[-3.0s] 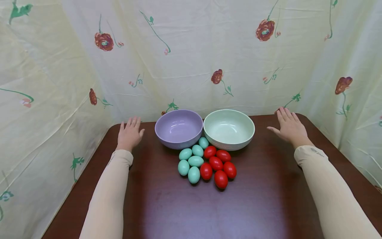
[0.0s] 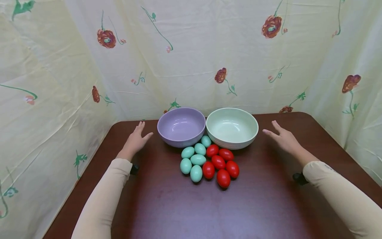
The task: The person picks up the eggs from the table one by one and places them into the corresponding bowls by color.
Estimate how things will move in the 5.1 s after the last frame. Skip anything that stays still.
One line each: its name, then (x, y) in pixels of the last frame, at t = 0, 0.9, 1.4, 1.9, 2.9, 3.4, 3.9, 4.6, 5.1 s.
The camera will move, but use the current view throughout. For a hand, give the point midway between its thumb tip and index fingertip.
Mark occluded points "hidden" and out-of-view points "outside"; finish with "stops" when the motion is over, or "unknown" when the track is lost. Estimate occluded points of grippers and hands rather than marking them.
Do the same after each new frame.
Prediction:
left hand: (146, 127) (149, 127) (152, 127) (155, 128) (157, 128) stops
right hand: (269, 125) (261, 135) (256, 140) (252, 145) (245, 155) (243, 156) (242, 157) (236, 163) (235, 165)

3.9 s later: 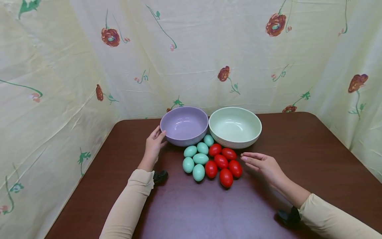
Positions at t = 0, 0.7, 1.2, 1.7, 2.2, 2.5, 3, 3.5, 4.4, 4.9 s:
red egg: (235, 169) (235, 169) (235, 169) (235, 168) (235, 168) (235, 168) (236, 168) (237, 165) (226, 156) (219, 144)
right hand: (244, 156) (238, 163) (237, 164) (235, 165) (234, 165) (235, 164) (236, 165) (237, 161) (227, 151) (218, 140)

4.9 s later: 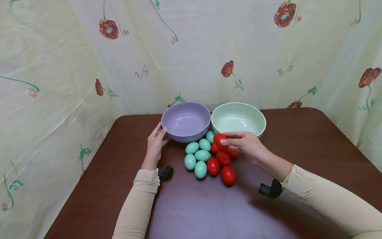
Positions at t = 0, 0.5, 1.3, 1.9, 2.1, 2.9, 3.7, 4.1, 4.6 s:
red egg: (221, 141) (216, 137) (209, 131) (202, 126) (197, 124) (188, 116) (182, 111) (180, 116) (177, 117)
right hand: (221, 138) (216, 135) (210, 127) (201, 122) (196, 120) (188, 112) (181, 108) (178, 112) (174, 114)

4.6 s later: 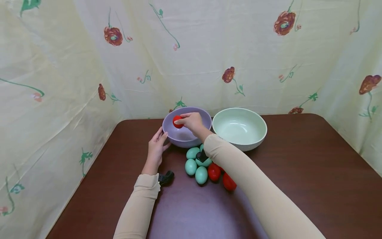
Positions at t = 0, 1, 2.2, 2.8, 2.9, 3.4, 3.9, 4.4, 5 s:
red egg: (178, 121) (175, 131) (175, 134) stops
right hand: (176, 118) (174, 127) (174, 131) stops

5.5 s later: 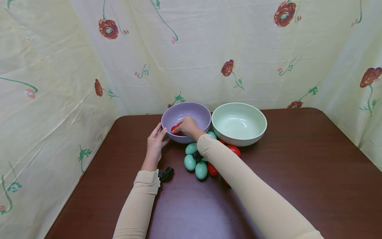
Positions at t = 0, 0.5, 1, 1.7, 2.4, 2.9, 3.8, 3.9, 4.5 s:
red egg: (176, 130) (175, 131) (176, 131) (191, 123) stops
right hand: (173, 130) (173, 130) (174, 125) (181, 116) (209, 123) (219, 137) (236, 162) (237, 165) (235, 173)

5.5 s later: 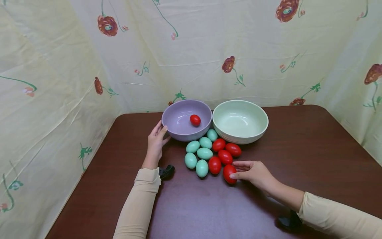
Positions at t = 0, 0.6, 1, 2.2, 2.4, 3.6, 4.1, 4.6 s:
red egg: (230, 174) (230, 174) (231, 174) (232, 172) (231, 171) (226, 162) (224, 160) (223, 160)
right hand: (231, 170) (230, 172) (230, 172) (232, 168) (232, 167) (227, 157) (226, 156) (224, 155)

